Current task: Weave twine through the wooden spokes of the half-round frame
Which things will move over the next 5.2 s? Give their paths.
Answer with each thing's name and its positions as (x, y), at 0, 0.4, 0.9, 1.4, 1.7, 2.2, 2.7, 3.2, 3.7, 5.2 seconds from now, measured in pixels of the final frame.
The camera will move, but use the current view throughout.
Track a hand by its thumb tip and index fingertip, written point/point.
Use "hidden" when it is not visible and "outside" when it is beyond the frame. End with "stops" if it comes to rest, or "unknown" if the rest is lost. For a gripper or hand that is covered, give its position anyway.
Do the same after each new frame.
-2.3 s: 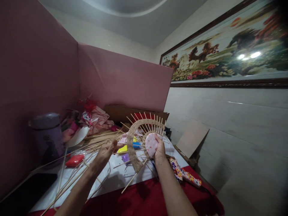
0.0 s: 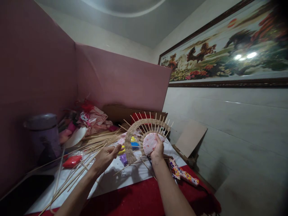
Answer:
half-round woven frame with wooden spokes and pink center: (143, 138) (144, 137) (138, 141) (137, 143) (137, 142) (137, 143) (145, 138) stops
left hand: (121, 146)/(116, 159) (110, 141)/(117, 139) (120, 151)/(120, 160) (121, 154)/(120, 161) (122, 154)/(122, 160) (122, 155)/(121, 161) (118, 145)/(122, 149) (116, 145)/(118, 146) (121, 154)/(121, 152) (118, 144)/(126, 152)
right hand: (156, 133)/(155, 135) (156, 133)/(155, 134) (148, 135)/(149, 135) (147, 135)/(148, 136) (147, 135)/(148, 136) (148, 134)/(149, 136) (155, 133)/(155, 134) stops

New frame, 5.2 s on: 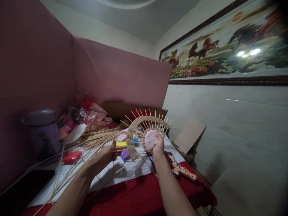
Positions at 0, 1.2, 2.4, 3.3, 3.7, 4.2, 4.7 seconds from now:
left hand: (117, 141)/(126, 148) (125, 153)/(127, 153) (127, 153)/(129, 150) (116, 145)/(114, 146) (115, 145)/(112, 146) (118, 145)/(118, 146) (119, 146)/(118, 146)
right hand: (157, 131)/(155, 132) (161, 131)/(161, 133) unknown

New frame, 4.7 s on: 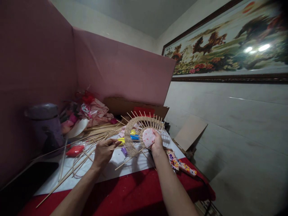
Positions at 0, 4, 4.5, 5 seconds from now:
half-round woven frame with wooden spokes and pink center: (143, 134) (138, 145) (139, 141) (138, 133)
left hand: (120, 141)/(120, 141) (116, 142)/(115, 143) (117, 140)/(118, 141) (123, 148)/(124, 151)

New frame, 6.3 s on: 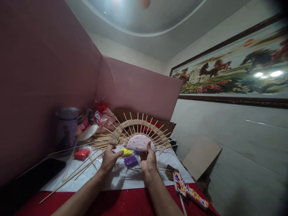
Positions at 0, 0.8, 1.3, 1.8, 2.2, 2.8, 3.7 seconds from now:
half-round woven frame with wooden spokes and pink center: (139, 136) (123, 155) (120, 163) (119, 163) (119, 163) (115, 160) (115, 161)
left hand: (124, 150)/(121, 145) (111, 138)/(115, 139) (115, 141)/(117, 144) (114, 140)/(114, 144) (117, 143)/(118, 147) (112, 140)/(111, 142) (113, 141)/(112, 142)

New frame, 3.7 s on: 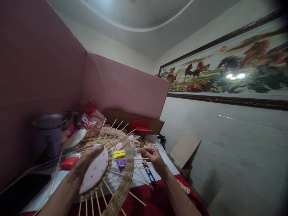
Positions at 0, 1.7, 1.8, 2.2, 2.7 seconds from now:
left hand: (105, 148)/(104, 149) (98, 145)/(97, 144) unknown
right hand: (142, 149)/(138, 153) (145, 155)/(143, 155) (144, 157)/(141, 156) (136, 165)/(134, 161) (139, 167)/(135, 163)

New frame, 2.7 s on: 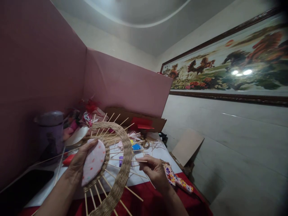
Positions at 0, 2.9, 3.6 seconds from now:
right hand: (140, 164)/(136, 161) (132, 167)/(131, 162) (130, 161)/(129, 165)

